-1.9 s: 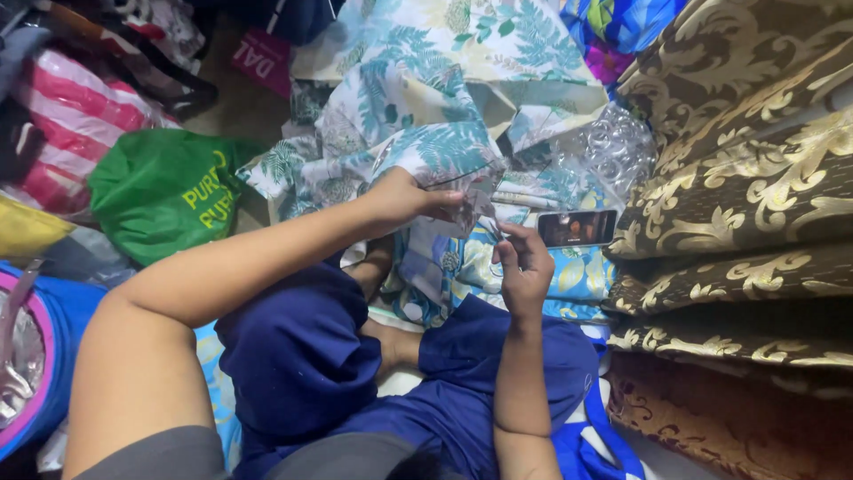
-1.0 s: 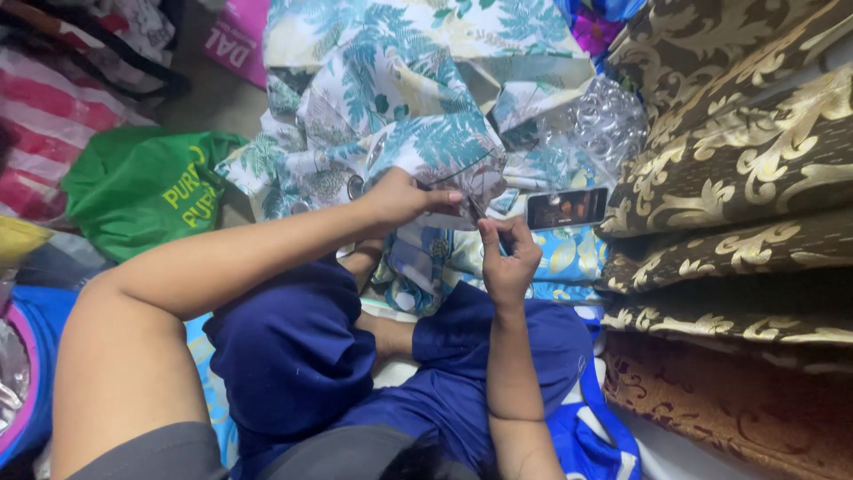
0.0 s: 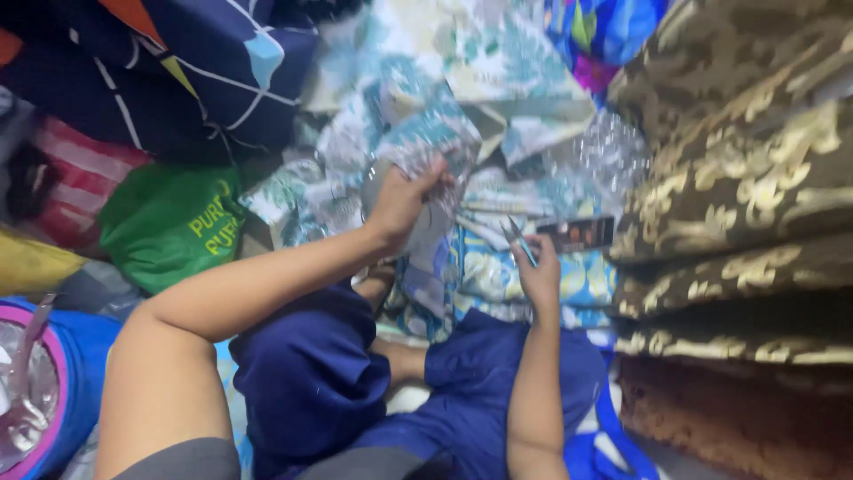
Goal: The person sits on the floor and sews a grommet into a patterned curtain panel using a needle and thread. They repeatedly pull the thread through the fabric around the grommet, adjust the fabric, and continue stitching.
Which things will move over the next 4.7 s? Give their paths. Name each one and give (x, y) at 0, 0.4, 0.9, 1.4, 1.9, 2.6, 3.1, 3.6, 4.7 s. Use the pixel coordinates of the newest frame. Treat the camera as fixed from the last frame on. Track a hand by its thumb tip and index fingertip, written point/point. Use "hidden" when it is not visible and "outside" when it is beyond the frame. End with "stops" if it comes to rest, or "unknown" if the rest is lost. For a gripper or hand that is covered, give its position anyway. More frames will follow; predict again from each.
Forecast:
white and teal leaf-print curtain panel: (393, 153) (404, 168) (404, 176) (414, 177) (407, 182) (415, 192) (433, 194) (431, 192) (397, 91)
blue-handled thread snips: (520, 241) (506, 265) (496, 265) stops
silver grommet ring: hidden hidden (517, 255) (484, 217) (481, 233) (512, 230) (521, 226) (509, 237) hidden
left hand: (444, 161)/(446, 171) (441, 164)/(457, 161) (460, 186)/(467, 200) (478, 194)/(483, 209) (485, 229)/(483, 220) (518, 239)/(510, 228) (522, 231)/(515, 216) (508, 232)/(502, 218) (385, 143)/(387, 152)
right hand: (513, 248)/(525, 240) (509, 270)/(507, 264) (514, 264)/(514, 262) (496, 235)/(486, 234) (494, 245)/(487, 245) (515, 239)/(516, 250) (510, 240)/(525, 249) (491, 244)/(497, 256) (487, 258)/(498, 247)

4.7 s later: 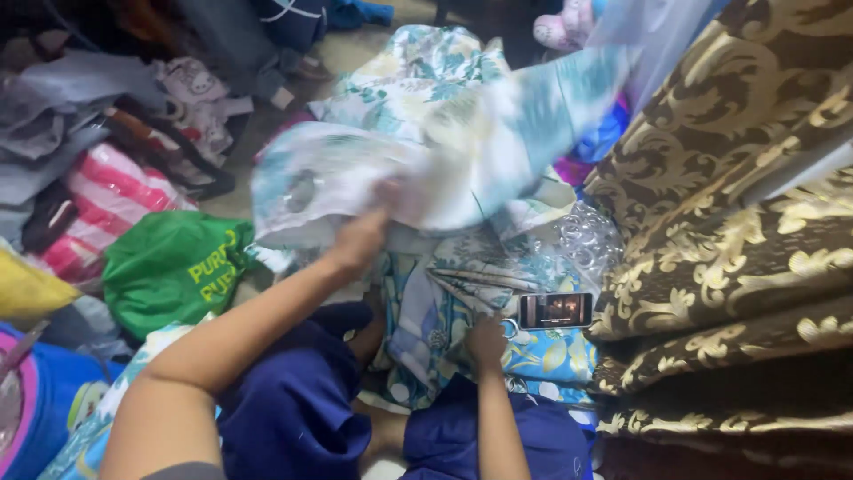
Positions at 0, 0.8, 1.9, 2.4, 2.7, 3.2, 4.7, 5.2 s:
white and teal leaf-print curtain panel: (407, 173) (389, 196) (386, 241) (396, 242) (396, 247) (393, 253) (382, 265) (375, 267)
blue-handled thread snips: (477, 333) (484, 350) (471, 299) (474, 302) (474, 310) (475, 312) (465, 314) (440, 331)
left hand: (393, 213)/(392, 221) (302, 149)/(307, 145) (454, 274)/(444, 266) (462, 280)/(438, 279) (464, 285)/(435, 286) (464, 297)/(431, 287) (438, 334)/(433, 327) (420, 332)/(421, 325)
right hand: (472, 329)/(484, 320) (481, 341)/(492, 342) (495, 295)/(450, 300) (482, 302)/(453, 316) (485, 303)/(459, 318) (484, 303)/(465, 322) (453, 330)/(468, 330) (425, 348)/(449, 345)

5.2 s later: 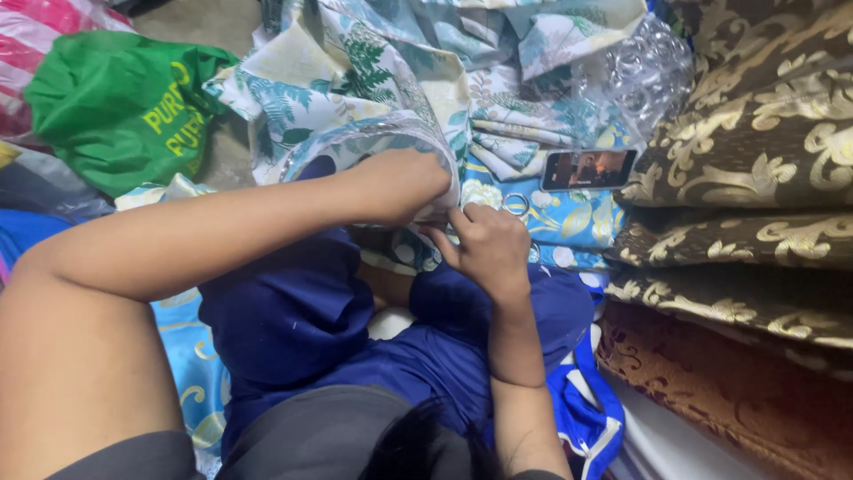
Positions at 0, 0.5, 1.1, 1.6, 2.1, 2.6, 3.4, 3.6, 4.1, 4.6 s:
white and teal leaf-print curtain panel: (360, 120) (368, 114) (371, 112) (386, 98) (356, 68) (345, 39) (351, 44) (355, 44) (393, 54) (433, 99)
blue-handled thread snips: (446, 227) (450, 217) (469, 210) (470, 188) (445, 172) (429, 132) (451, 140) (461, 141) (485, 149) (494, 214)
left hand: (423, 207)/(424, 200) (430, 202)/(424, 190) (446, 155)/(436, 160) (441, 123)/(440, 129) (420, 95)/(425, 94) (408, 46)/(415, 29) (439, 66)/(441, 35) (453, 75)/(455, 44) (469, 85)/(498, 52) (397, 55)/(393, 49)
right hand: (429, 228)/(458, 225) (429, 219)/(463, 218) (439, 207)/(461, 205) (448, 177)/(466, 177) (432, 152)/(468, 131) (422, 125)/(472, 101) (445, 113)/(490, 113) (457, 114)/(505, 111) (501, 141)/(530, 124) (488, 218)/(506, 207)

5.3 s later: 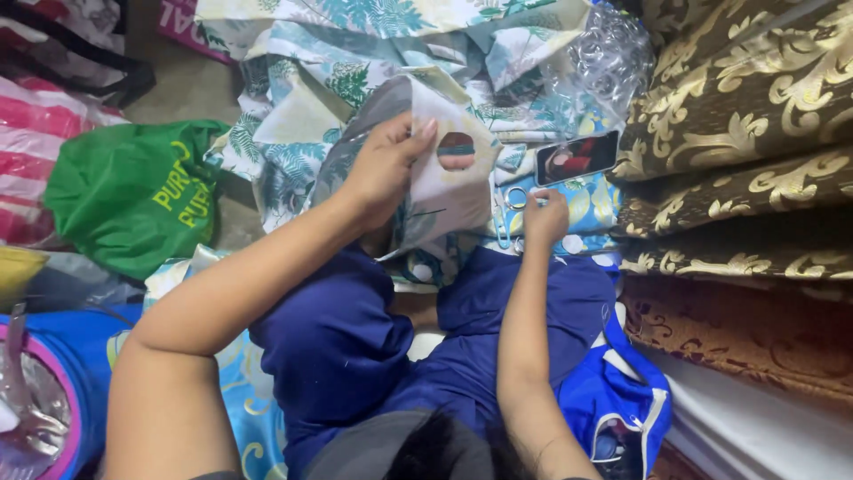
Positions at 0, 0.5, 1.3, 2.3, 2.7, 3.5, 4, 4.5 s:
white and teal leaf-print curtain panel: (393, 140) (381, 139) (432, 138) (442, 145) (420, 137) (413, 148) (423, 159) (454, 170)
silver grommet ring: (538, 199) (539, 197) (498, 165) (468, 208) (486, 187) (493, 190) (515, 187) (571, 167)
left hand: (440, 120)/(450, 125) (440, 125)/(457, 132) (485, 141)/(491, 152) (484, 199)/(456, 188) (479, 194)/(473, 175) (493, 195)/(481, 176) (501, 212)/(494, 193) (464, 265)/(457, 255)
right hand: (529, 198)/(536, 197) (523, 199)/(540, 189) (490, 199)/(487, 188) (468, 220)/(472, 208) (476, 207)/(492, 185) (499, 191)/(489, 203) (532, 182)/(517, 192) (586, 165)/(566, 165)

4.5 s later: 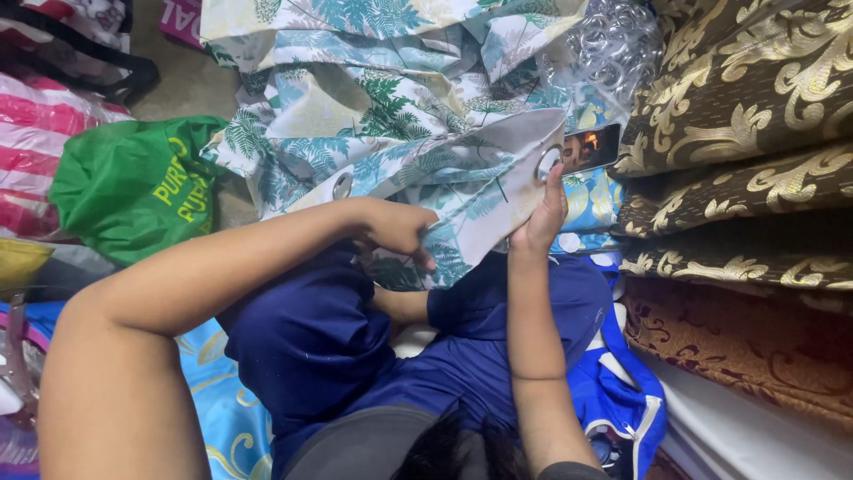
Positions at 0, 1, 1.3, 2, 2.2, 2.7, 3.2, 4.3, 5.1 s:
white and teal leaf-print curtain panel: (426, 167) (391, 127) (364, 118) (363, 104) (365, 106) (367, 99) (366, 108) (374, 111) (375, 122)
silver grommet ring: (548, 164) hidden hidden outside outside outside outside (389, 1) (391, 8)
left hand: (436, 265)/(432, 255) (413, 151)/(407, 127) (371, 118)/(359, 92) (403, 138)/(394, 119) (405, 140)/(397, 120) (405, 136)/(399, 121) (406, 139)/(398, 123) (409, 139)/(400, 123) (421, 163)/(407, 137)
right hand: (562, 162)/(543, 162) (540, 164)/(545, 158) (533, 167)/(536, 154) (532, 170)/(536, 152) (531, 171)/(533, 153) (531, 172)/(533, 155) (517, 172)/(520, 156) (510, 191)/(494, 186) (493, 208)/(501, 203)

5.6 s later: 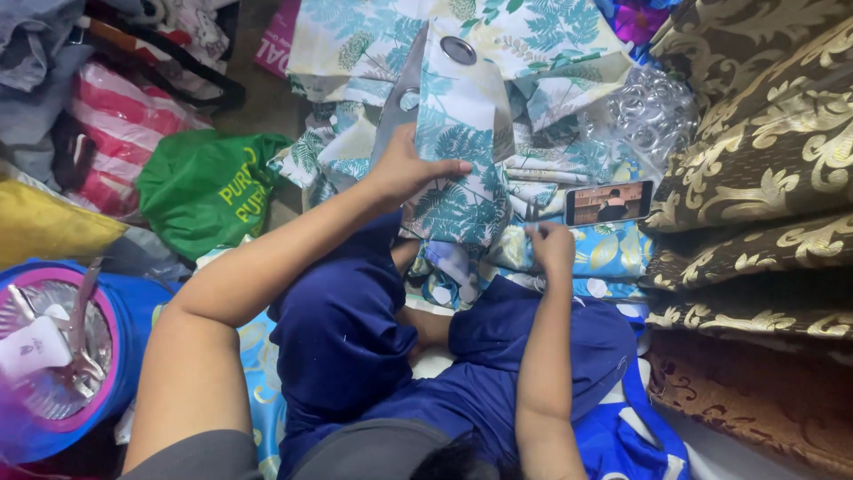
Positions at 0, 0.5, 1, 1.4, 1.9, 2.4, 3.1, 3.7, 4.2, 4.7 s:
white and teal leaf-print curtain panel: (440, 140) (444, 148) (443, 154) (447, 155) (444, 152) (437, 148) (446, 156) (446, 161) (442, 168) (440, 176)
blue-handled thread snips: (536, 232) (532, 201) (489, 240) (489, 242) (496, 237) (491, 233) (499, 232) (509, 234) (498, 242) (480, 252)
silver grommet ring: (458, 51) (484, 71) (483, 83) (484, 82) (484, 82) (479, 85) (484, 89) (487, 100) (494, 122) (497, 141)
left hand: (473, 166)/(459, 148) (492, 190)/(486, 170) (481, 188)/(476, 173) (483, 188)/(481, 169) (485, 197)/(482, 181) (482, 196)/(476, 182) (482, 201)/(482, 183) (467, 212)/(464, 200) (455, 230)/(447, 218) (438, 249)/(441, 229)
right hand: (527, 229)/(533, 235) (558, 197)/(508, 185) (506, 214)/(468, 225) (508, 217)/(473, 230) (507, 221)/(479, 233) (497, 218)/(477, 232) (512, 216)/(480, 230) (504, 218)/(491, 231) (486, 231)/(483, 239) (471, 247)/(474, 246)

